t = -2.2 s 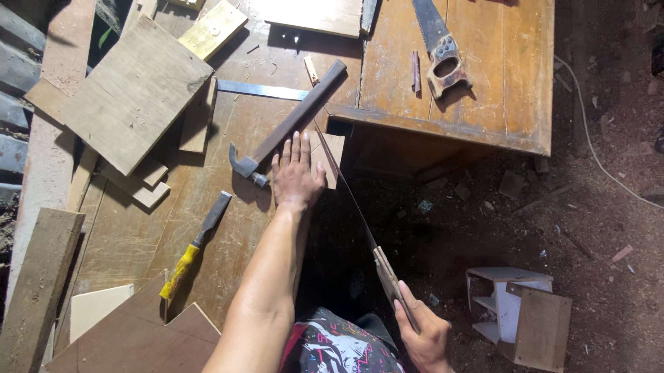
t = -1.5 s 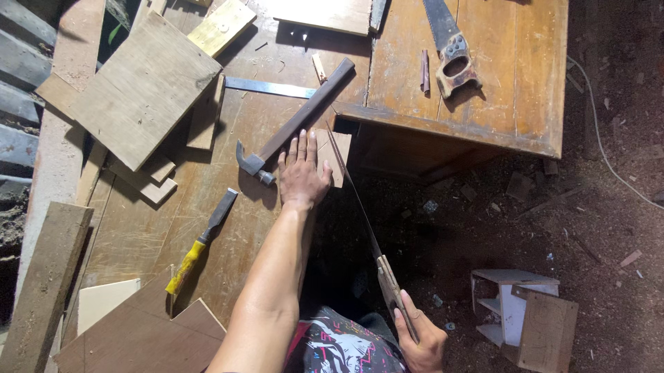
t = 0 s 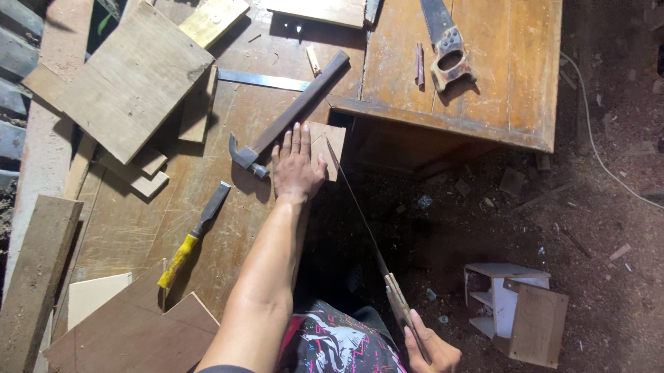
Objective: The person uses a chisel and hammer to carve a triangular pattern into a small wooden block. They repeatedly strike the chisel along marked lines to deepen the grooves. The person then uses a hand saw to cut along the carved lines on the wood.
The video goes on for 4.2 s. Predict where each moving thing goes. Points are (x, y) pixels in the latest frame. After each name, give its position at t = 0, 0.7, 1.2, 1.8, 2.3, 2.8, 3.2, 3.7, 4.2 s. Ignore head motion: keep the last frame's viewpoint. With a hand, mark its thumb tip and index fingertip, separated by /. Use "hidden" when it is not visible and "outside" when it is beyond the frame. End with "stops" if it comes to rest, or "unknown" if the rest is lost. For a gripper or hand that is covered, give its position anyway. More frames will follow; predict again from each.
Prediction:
right hand: (411, 331)/(415, 312) (421, 334)/(425, 315) (426, 333)/(429, 312) (423, 334)/(428, 314) (423, 328)/(428, 309) (422, 329)/(426, 310) (424, 326)/(429, 307) stops

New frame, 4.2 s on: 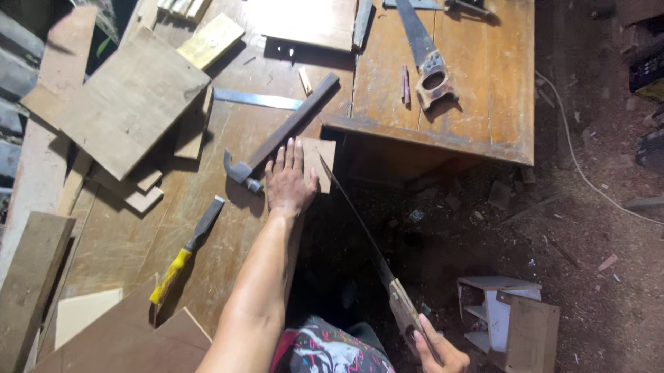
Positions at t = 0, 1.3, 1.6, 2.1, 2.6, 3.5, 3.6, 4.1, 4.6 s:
right hand: (420, 336)/(425, 316) (411, 334)/(416, 315) (412, 335)/(418, 317) (412, 336)/(418, 317) (412, 339)/(418, 320) (413, 330)/(419, 311) (408, 328)/(414, 308) (408, 327)/(415, 306) (406, 333)/(412, 313)

